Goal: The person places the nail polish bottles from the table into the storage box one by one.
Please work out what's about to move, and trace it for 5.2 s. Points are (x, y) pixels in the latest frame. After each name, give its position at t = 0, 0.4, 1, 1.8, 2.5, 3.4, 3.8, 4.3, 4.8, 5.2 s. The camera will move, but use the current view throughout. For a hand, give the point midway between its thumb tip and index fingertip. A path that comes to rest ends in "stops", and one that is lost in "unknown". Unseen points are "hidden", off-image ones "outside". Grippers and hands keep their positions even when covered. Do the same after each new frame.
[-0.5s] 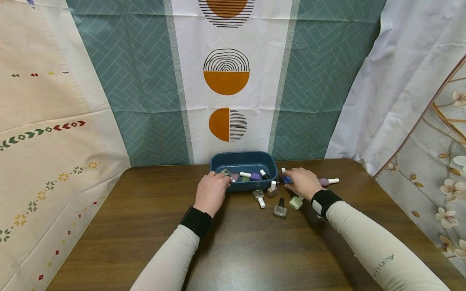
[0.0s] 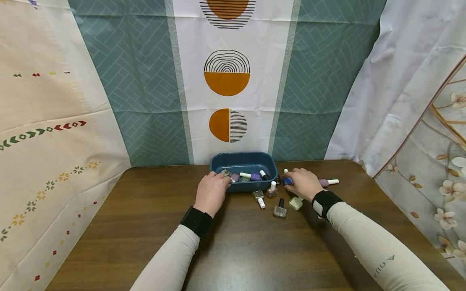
blue nail polish bottle with white cap: (288, 179) (288, 179) (289, 177) (279, 169) (265, 165) (257, 169) (255, 171) stops
right hand: (282, 183) (283, 182) (283, 181) (274, 172) (260, 168) (252, 172) (251, 175) stops

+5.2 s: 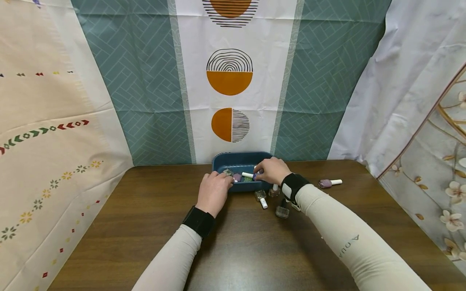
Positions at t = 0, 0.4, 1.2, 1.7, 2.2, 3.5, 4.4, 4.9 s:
right hand: (253, 176) (256, 164) (278, 162) (284, 171) (281, 178) (278, 180) (285, 181) (289, 182)

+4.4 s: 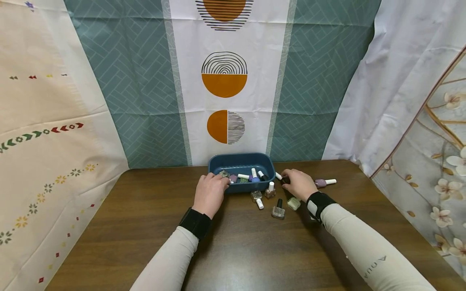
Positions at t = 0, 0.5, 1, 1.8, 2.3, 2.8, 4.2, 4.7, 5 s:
dark burgundy nail polish bottle with white cap: (283, 179) (285, 180) (288, 178) (289, 170) (278, 168) (267, 167) (246, 173) (242, 175) (241, 176)
right hand: (281, 181) (284, 182) (287, 181) (289, 173) (278, 170) (267, 169) (245, 175) (241, 177) (240, 178)

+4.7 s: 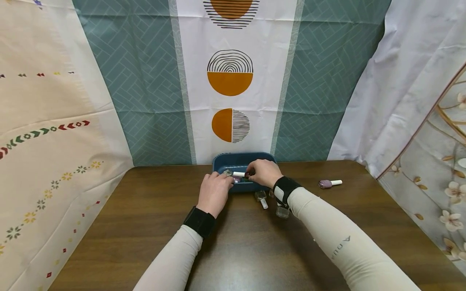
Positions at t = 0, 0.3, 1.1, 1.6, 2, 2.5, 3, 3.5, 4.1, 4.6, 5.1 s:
right hand: (246, 177) (244, 177) (244, 179) (243, 174) (244, 169) (251, 170) (269, 168) (288, 168) (308, 169) (329, 171) (334, 177)

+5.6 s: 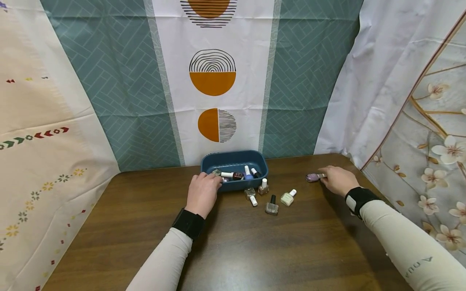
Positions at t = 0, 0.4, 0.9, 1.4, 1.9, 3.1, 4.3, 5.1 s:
mauve nail polish bottle with white cap: (314, 177) (314, 177) (313, 178) (313, 178) (313, 177) (298, 174) (258, 161) (239, 161)
right hand: (318, 176) (318, 178) (319, 181) (320, 182) (319, 182) (306, 180) (265, 165) (246, 167)

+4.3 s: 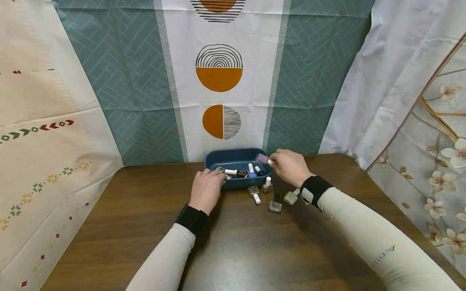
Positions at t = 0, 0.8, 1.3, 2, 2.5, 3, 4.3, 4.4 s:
mauve nail polish bottle with white cap: (263, 159) (245, 159) (239, 165) (239, 166) stops
right hand: (269, 163) (250, 165) (244, 168) (245, 170) (245, 169) (245, 168) (248, 164) (249, 165)

